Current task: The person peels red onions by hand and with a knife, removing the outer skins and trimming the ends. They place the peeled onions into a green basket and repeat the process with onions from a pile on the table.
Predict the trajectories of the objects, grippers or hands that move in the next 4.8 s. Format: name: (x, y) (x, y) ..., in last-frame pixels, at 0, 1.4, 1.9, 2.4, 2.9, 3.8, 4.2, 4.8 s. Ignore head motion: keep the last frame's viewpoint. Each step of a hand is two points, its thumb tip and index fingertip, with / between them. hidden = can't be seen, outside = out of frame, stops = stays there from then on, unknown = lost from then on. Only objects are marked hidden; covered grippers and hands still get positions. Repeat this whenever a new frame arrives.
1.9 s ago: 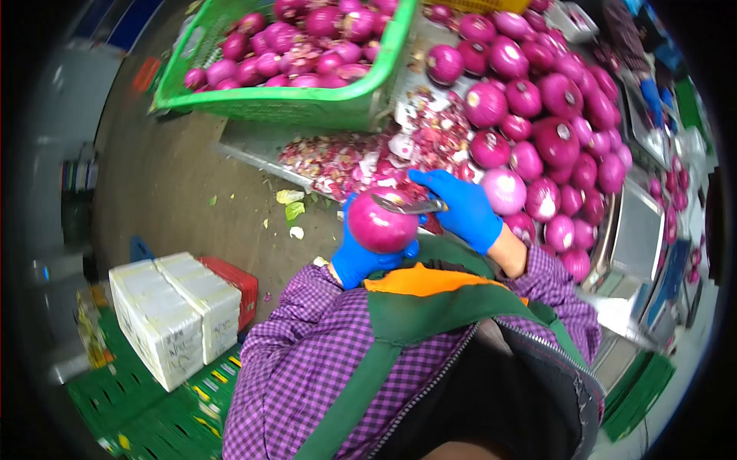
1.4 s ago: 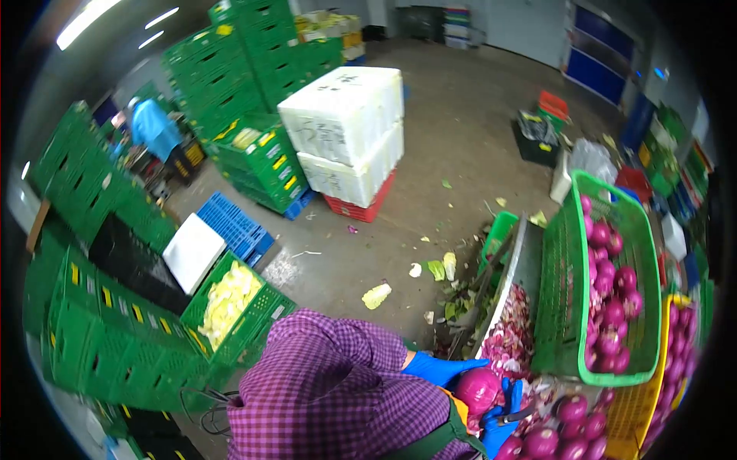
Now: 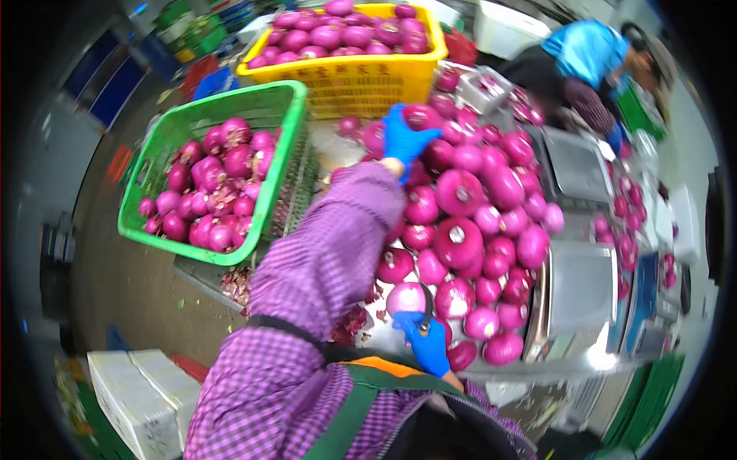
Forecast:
curved knife: (427, 313) (348, 247) (350, 249) (248, 313) (284, 330) (321, 292) (318, 299) (314, 309)
large red onion: hidden (177, 174) (142, 162) (185, 325) (240, 350) (277, 349) (280, 342) (293, 355)
left hand: (438, 132)/(405, 107) (186, 185)/(173, 166) (138, 163)/(142, 158) (167, 339)/(182, 306) (228, 368)/(228, 332) (285, 366)/(261, 329) (291, 358)/(261, 325) (303, 365)/(279, 333)
right hand: (403, 321)/(399, 316) (336, 248)/(329, 260) (336, 251)/(329, 258) (227, 337)/(229, 287) (269, 356)/(266, 321) (306, 297)/(304, 306) (305, 314)/(301, 306) (302, 328)/(300, 320)

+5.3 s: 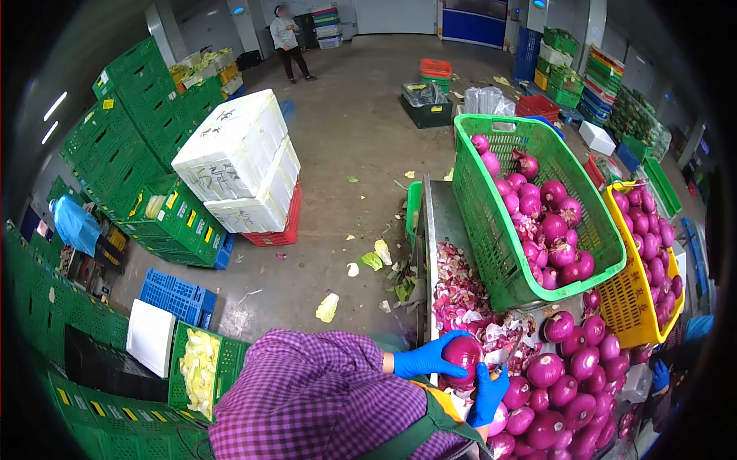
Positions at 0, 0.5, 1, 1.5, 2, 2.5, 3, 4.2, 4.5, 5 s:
curved knife: (507, 362) (517, 364) (496, 350) (487, 359) (517, 355) (500, 354) (528, 359) (503, 361) (504, 369) (512, 385)
large red onion: (462, 360) (492, 335) (495, 342) (486, 350) (449, 319) (455, 346) (448, 374) (492, 348) (490, 355) (466, 366)
left hand: (463, 373)/(470, 337) (486, 354)/(495, 303) (487, 367)/(498, 308) (476, 375)/(491, 319) (433, 285)/(462, 301) (446, 370)/(470, 334) (455, 339)/(467, 362) (482, 362)/(495, 325) (479, 371)/(494, 329) (473, 324)/(496, 361)
right hand: (484, 364)/(492, 356) (506, 362)/(530, 349) (491, 369)/(527, 340) (493, 371)/(520, 346) (501, 356)/(517, 338) (475, 357)/(485, 340) (509, 360)/(523, 345) (503, 379)/(529, 354) (502, 386)/(526, 361) (503, 381)/(516, 368)

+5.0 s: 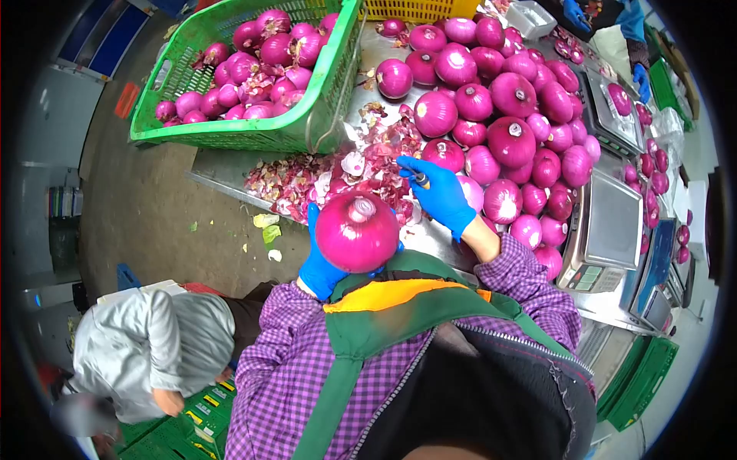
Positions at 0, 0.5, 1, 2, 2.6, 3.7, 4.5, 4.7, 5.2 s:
curved knife: (417, 176) (455, 190) (478, 191) (438, 206) (393, 205) (406, 219) (506, 276) (531, 271) (490, 231)
large red onion: (357, 231) (454, 93) (544, 36) hidden hidden hidden hidden hidden hidden
large pinkish red onion: hidden hidden hidden hidden hidden hidden (472, 261) (483, 246) (431, 233)
left hand: (310, 205)/(368, 192) (453, 94)/(437, 70) (558, 52)/(537, 13) outside (328, 84)/(330, 54) (428, 233)/(449, 206) (457, 260)/(472, 224) (469, 251)/(470, 211) (422, 254)/(432, 197)
right hand: (406, 185)/(396, 164) (439, 206)/(431, 197) (470, 194)/(463, 188) (426, 217)/(424, 208) (378, 205)/(388, 191) (386, 215)/(391, 203) (505, 278)/(488, 249) (512, 280)/(508, 250) (465, 233)/(465, 218)

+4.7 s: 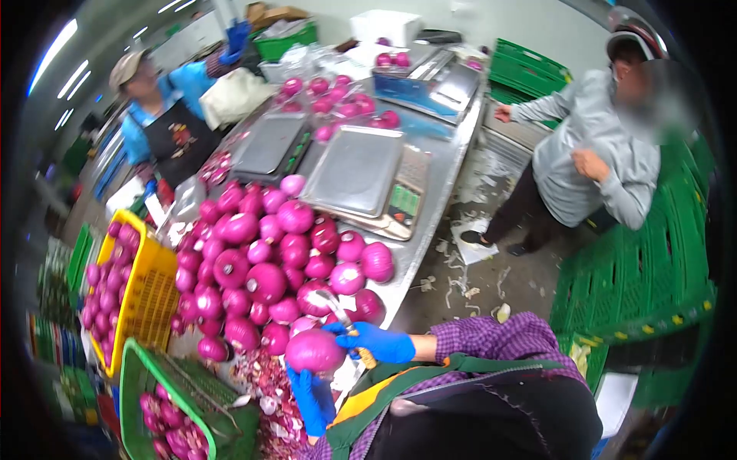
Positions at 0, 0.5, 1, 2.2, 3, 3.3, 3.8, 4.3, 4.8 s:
curved knife: (341, 315) (304, 346) (301, 356) (295, 361) (276, 379) (277, 379) (285, 381) (286, 352) (306, 382)
large pinkish red onion: (316, 353) (300, 388) (302, 398) (304, 397) (260, 393) (270, 395) (273, 397) (288, 407) (269, 387)
left hand: (306, 374)/(292, 353) (308, 403)/(280, 376) (305, 409)/(286, 386) (275, 403)/(298, 383) (265, 409)/(249, 383) (279, 415)/(255, 389) (253, 406)/(275, 378) (270, 410)/(297, 389) (278, 412)/(259, 385)
right hand: (336, 342)/(322, 333) (298, 369)/(294, 361) (296, 378)/(297, 374) (291, 381)/(287, 374) (297, 383)/(264, 360) (296, 375)/(265, 358) (304, 376)/(268, 367) (290, 374)/(278, 360) (286, 365)/(286, 380)

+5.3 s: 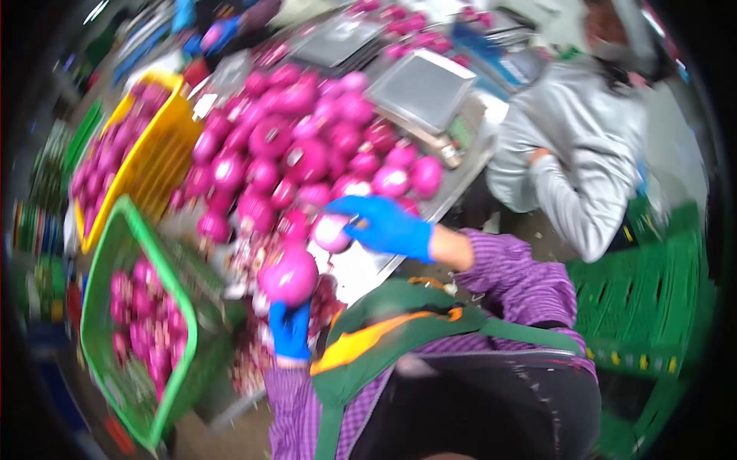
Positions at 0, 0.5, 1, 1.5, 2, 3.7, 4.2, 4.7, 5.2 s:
curved knife: (332, 268) (323, 267) (322, 274) (330, 296) (334, 300) (345, 273) (375, 252) (360, 228) (343, 250)
large pinkish red onion: (288, 275) (300, 275) (307, 280) (319, 306) (321, 314) (309, 313) (242, 196) (200, 156) (195, 172)
left hand: (281, 301)/(284, 271) (311, 301)/(273, 259) (328, 305)/(274, 263) (343, 326)/(284, 286) (346, 334)/(287, 296) (278, 307)/(312, 281) (235, 190)/(219, 187) (213, 140)/(183, 148) (213, 166)/(186, 182)
right hand: (347, 235)/(326, 209) (348, 268)/(319, 242) (347, 274)/(316, 242) (351, 291)/(322, 268) (350, 290)/(318, 271) (328, 289)/(314, 280) (363, 258)/(357, 252) (358, 238)/(353, 232) (335, 263)/(327, 258)

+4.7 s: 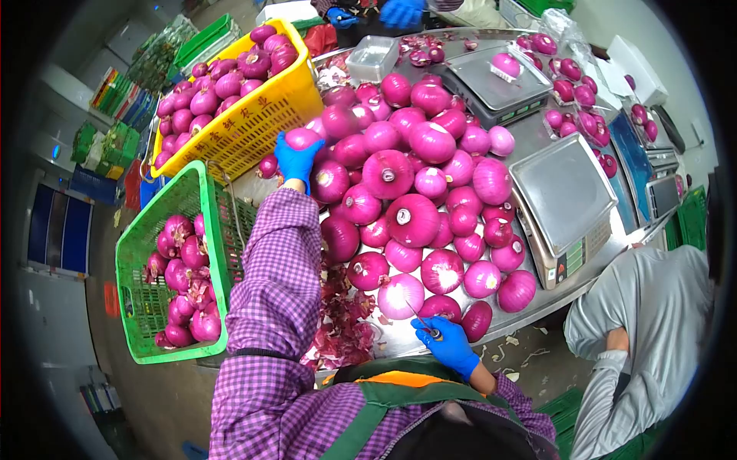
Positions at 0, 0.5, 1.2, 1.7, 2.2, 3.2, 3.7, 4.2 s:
curved knife: (425, 324) (397, 338) (358, 335) (355, 347) (381, 330) (371, 366) (369, 357) (365, 360)
large pinkish red onion: (304, 145) (293, 157) stops
red onion: hidden hidden hidden (179, 224) (207, 258) (340, 368) (350, 373) (351, 369)
left hand: (322, 141)/(286, 131) (313, 169)/(279, 165) (193, 343)/(199, 318) (192, 226)/(178, 217) (204, 288)/(183, 261) (333, 350)/(339, 332) (343, 392)/(350, 349) (347, 377)/(346, 342)
right hand: (417, 334)/(417, 323) (383, 344)/(379, 334) (344, 347)/(340, 339) (341, 353)/(339, 340) (356, 341)/(354, 326) (350, 380)/(349, 351) (351, 368)/(350, 356) (349, 376)/(345, 355)

